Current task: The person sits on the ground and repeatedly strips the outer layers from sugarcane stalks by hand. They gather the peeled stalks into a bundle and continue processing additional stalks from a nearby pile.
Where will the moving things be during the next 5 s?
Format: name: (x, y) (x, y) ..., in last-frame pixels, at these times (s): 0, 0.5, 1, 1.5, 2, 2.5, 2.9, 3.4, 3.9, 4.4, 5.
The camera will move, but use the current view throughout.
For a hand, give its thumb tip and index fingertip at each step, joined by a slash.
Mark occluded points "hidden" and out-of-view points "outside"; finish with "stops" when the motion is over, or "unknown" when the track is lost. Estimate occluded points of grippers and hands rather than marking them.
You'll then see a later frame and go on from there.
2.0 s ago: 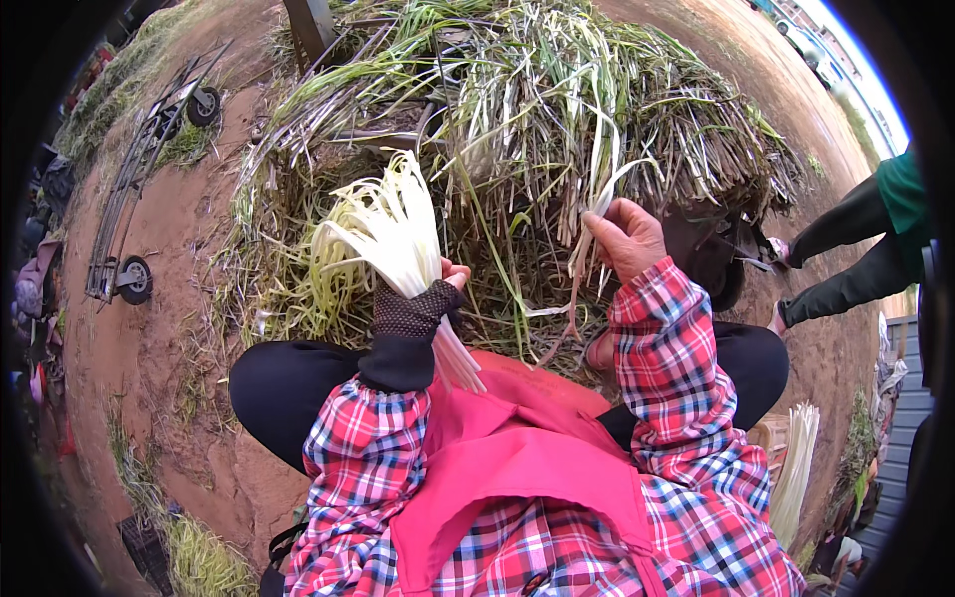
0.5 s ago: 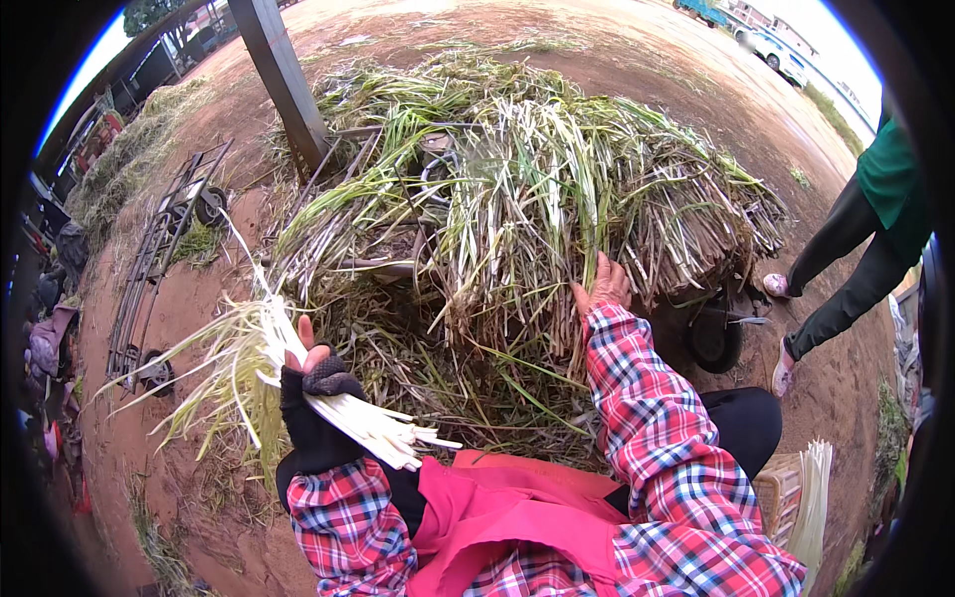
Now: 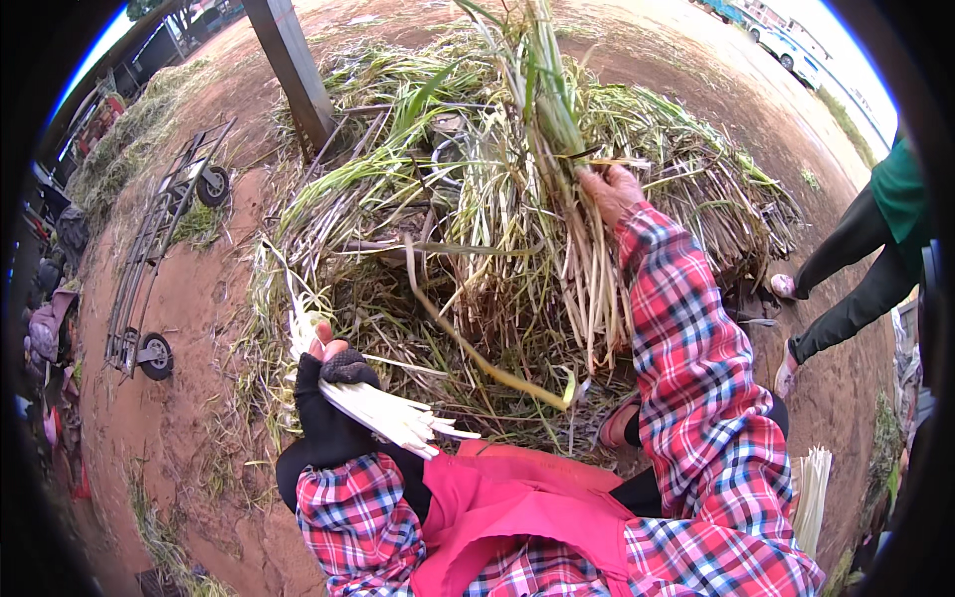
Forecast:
bundle of peeled white stalks: (340, 381) (345, 393) (364, 391) (328, 383) (412, 373) (422, 372) (396, 375) (415, 372) (378, 373) (408, 373) (390, 360)
bunch of unpeeled green stalks: (575, 179) (561, 262) stops
single leafy stalk: hidden (657, 249) (540, 356) (578, 325) (481, 391) (476, 380) (465, 389) (464, 369) (455, 368) (468, 380) (485, 403)
left hand: (311, 342)/(320, 325) (313, 348)/(322, 333) (389, 368)/(373, 362) (316, 350)/(322, 348) (457, 374)/(440, 363) (477, 386)/(468, 377) (435, 368)/(423, 356) (466, 372)/(457, 369) (409, 357)/(393, 345) (455, 374)/(446, 362) (430, 356)/(416, 349)
right hand: (578, 173)/(583, 168) (683, 268)/(660, 265) (551, 364)/(534, 367) (593, 331)/(574, 336) (496, 394)/(484, 412) (494, 393)/(498, 385) (529, 436)/(532, 434) (465, 357)/(462, 359) (573, 426)/(575, 419) (491, 404)/(481, 393) (584, 482)/(578, 486)

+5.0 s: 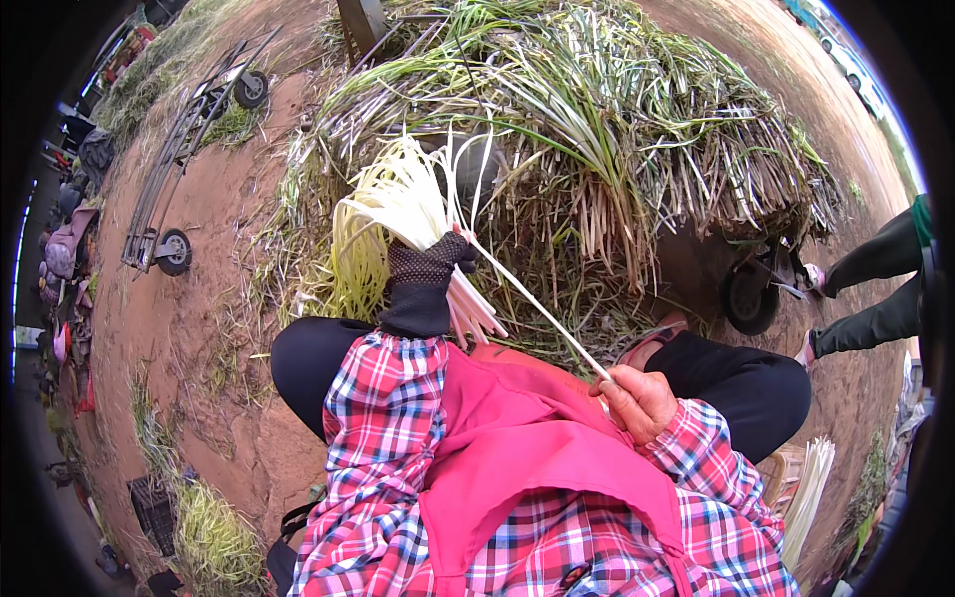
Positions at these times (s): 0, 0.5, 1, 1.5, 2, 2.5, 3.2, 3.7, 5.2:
bundle of peeled white stalks: (421, 231) (416, 235) (417, 236) (420, 229) (448, 262) (467, 262) (485, 269) (450, 268) (455, 249)
single leafy stalk: (515, 284) (544, 251) (538, 266) (714, 133) (500, 306) (506, 309) (525, 273) (504, 330) hidden
left hand: (463, 232)/(449, 224) (457, 226)/(453, 221) (455, 231)/(444, 221) (465, 236)/(455, 226) (473, 257)/(482, 243) (501, 272)/(506, 262) (513, 281)/(528, 278) (460, 250)/(477, 252) (512, 261)/(491, 250)
right hand: (607, 388)/(599, 393) (642, 362)/(628, 378) (638, 362)/(626, 376) (802, 329)/(778, 335) (522, 342)/(524, 330) (603, 315)/(607, 312) (552, 278)/(557, 277) (632, 347)/(640, 337) (547, 313)/(545, 316)

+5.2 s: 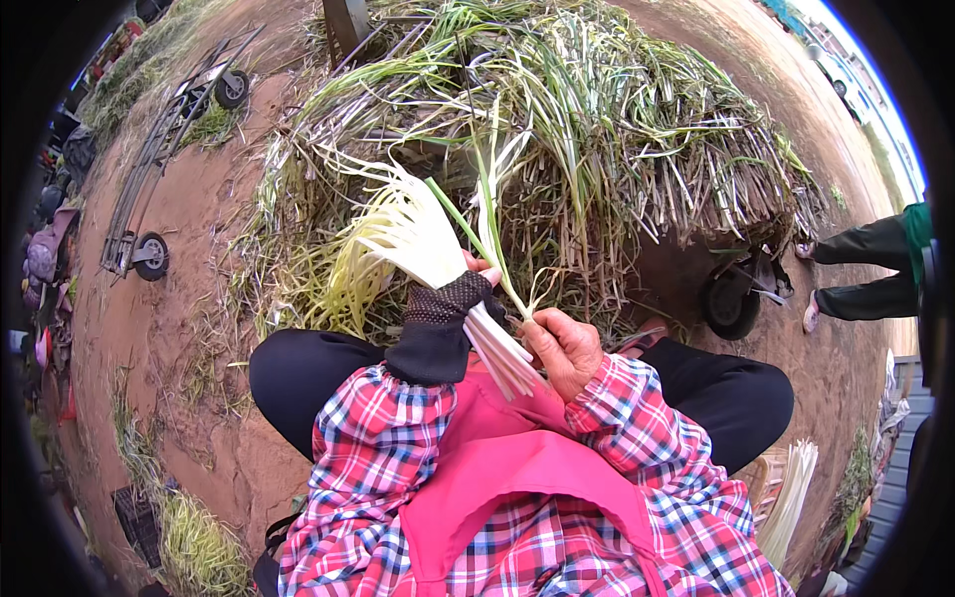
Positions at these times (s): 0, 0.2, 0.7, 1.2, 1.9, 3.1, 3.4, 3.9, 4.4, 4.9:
bundle of peeled white stalks: (436, 261) (450, 263) (395, 249) (417, 254) (469, 276) (477, 260) (438, 254) (438, 257) (419, 251) (404, 259)
single leafy stalk: (504, 276) (514, 266) (488, 254) (571, 263) (506, 293) hidden hidden hidden hidden hidden
single leafy stalk: hidden hidden hidden hidden hidden (529, 269) (492, 258) (489, 264) (483, 266) (581, 209)
left hand: (493, 274)/(472, 263) (507, 289)/(492, 271) (450, 242)/(432, 232) (470, 275)/(458, 264) (495, 275)/(504, 279) (528, 289)/(520, 282) (492, 264)/(476, 253) (494, 275)/(482, 259) (461, 255)/(450, 242) (448, 247)/(438, 232)
right hand: (529, 327)/(527, 329) (516, 270)/(521, 270) (665, 290)/(674, 304) (684, 200)/(680, 210) (532, 246)/(522, 245) (534, 296)/(544, 297) (602, 299)/(608, 295) (534, 272)/(526, 281) (562, 283)/(560, 253) (609, 285)/(584, 294)

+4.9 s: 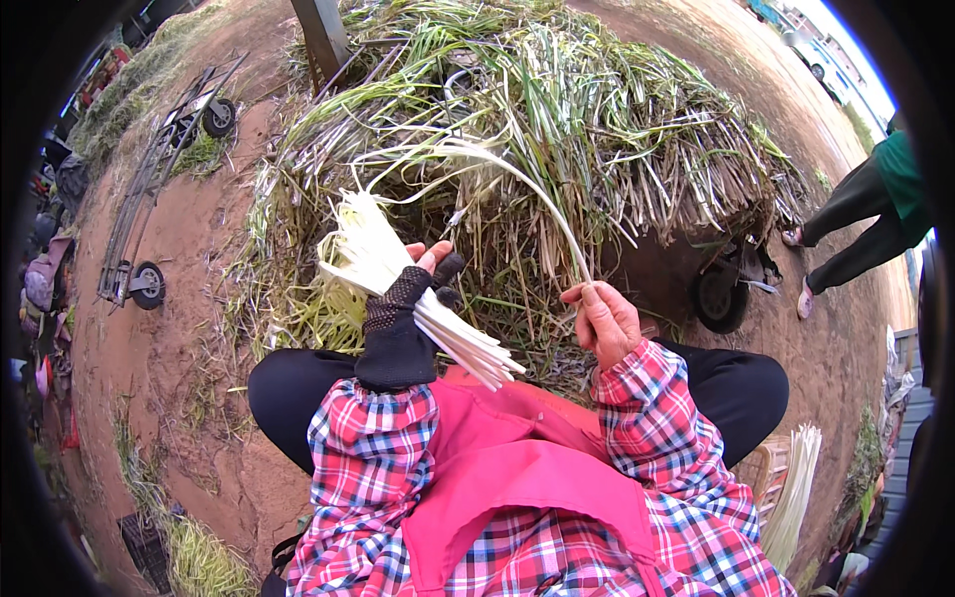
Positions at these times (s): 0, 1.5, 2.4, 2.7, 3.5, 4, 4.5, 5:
bundle of peeled white stalks: (388, 276) (434, 330) (430, 332) (256, 325) (377, 291) (421, 288) (424, 282) (443, 282)
single leafy stalk: (555, 216) (471, 374) (474, 399) (325, 321) hidden hidden hidden hidden
single leafy stalk: hidden hidden hidden hidden (549, 245) (484, 288) (478, 288) (493, 271)
left hand: (428, 262)/(419, 249) (475, 358)/(474, 352) (462, 358)/(462, 354) (265, 300)/(274, 300) (399, 290)/(398, 279) (470, 304)/(462, 292) (474, 292)/(458, 278) (487, 297)/(474, 280)
right hand: (588, 288)/(564, 298) (472, 177)/(474, 184) (484, 227)/(489, 216) (502, 279)/(500, 285) (551, 235)/(561, 236) (493, 334)/(502, 327) (515, 290)/(525, 290) (493, 288)/(498, 291)

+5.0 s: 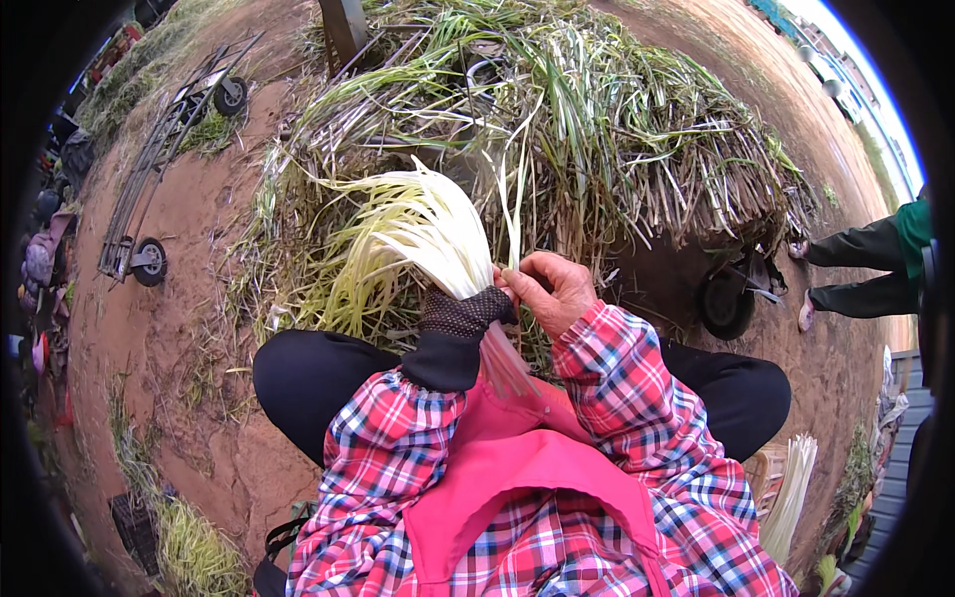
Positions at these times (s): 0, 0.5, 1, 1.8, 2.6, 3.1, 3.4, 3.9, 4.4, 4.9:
bundle of peeled white stalks: (463, 269) (425, 271) (469, 273) (429, 267) (317, 263) (348, 255) (368, 275) (426, 253) (464, 258) (442, 262)
single leafy stalk: (513, 261) (658, 228) (507, 268) (476, 270) hidden hidden hidden hidden hidden hidden
single leafy stalk: hidden hidden hidden hidden (563, 228) (609, 173) (569, 234) (543, 267) (522, 281) (500, 255)
left hand: (507, 286)/(493, 268) (475, 282)/(470, 272) (511, 294)/(509, 284) (473, 265)/(467, 259) (292, 241)/(318, 206) (329, 239)/(355, 201) (346, 245)/(368, 215) (476, 259)/(463, 245) (513, 277)/(508, 273) (488, 277)/(476, 269)
right hand: (512, 278)/(516, 281) (664, 198)/(665, 216) (519, 263)/(513, 249) (539, 341)/(531, 328) (568, 246)/(578, 245) (599, 223)/(598, 201) (585, 247)/(563, 257) (552, 301)/(547, 289) (533, 317)/(526, 302) (513, 286)/(509, 295)

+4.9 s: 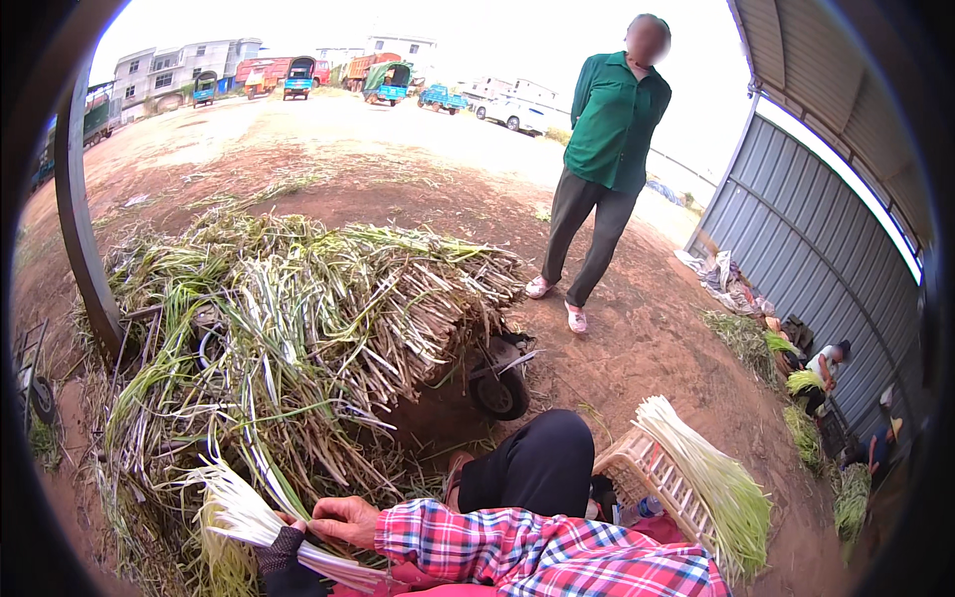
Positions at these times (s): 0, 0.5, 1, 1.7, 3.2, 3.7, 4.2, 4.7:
bundle of peeled white stalks: (261, 530) (263, 529) (255, 531) (268, 528) (256, 546) (193, 586) hidden outside
single leafy stalk: (291, 504) (294, 513) (297, 528) (360, 455) (307, 539) hidden hidden hidden
left hand: (297, 523)/(287, 521) (292, 524)/(280, 514) (293, 527)/(273, 516) (305, 530)/(291, 522) (268, 534)/(267, 527) (163, 581)/(161, 564) unknown
right hand: (311, 523)/(315, 529) (313, 522)/(318, 525) (358, 519)/(360, 513) (376, 406)/(376, 421) (347, 556)/(333, 542) (319, 478)/(319, 474) (330, 515)/(323, 503) (293, 495)/(298, 488)

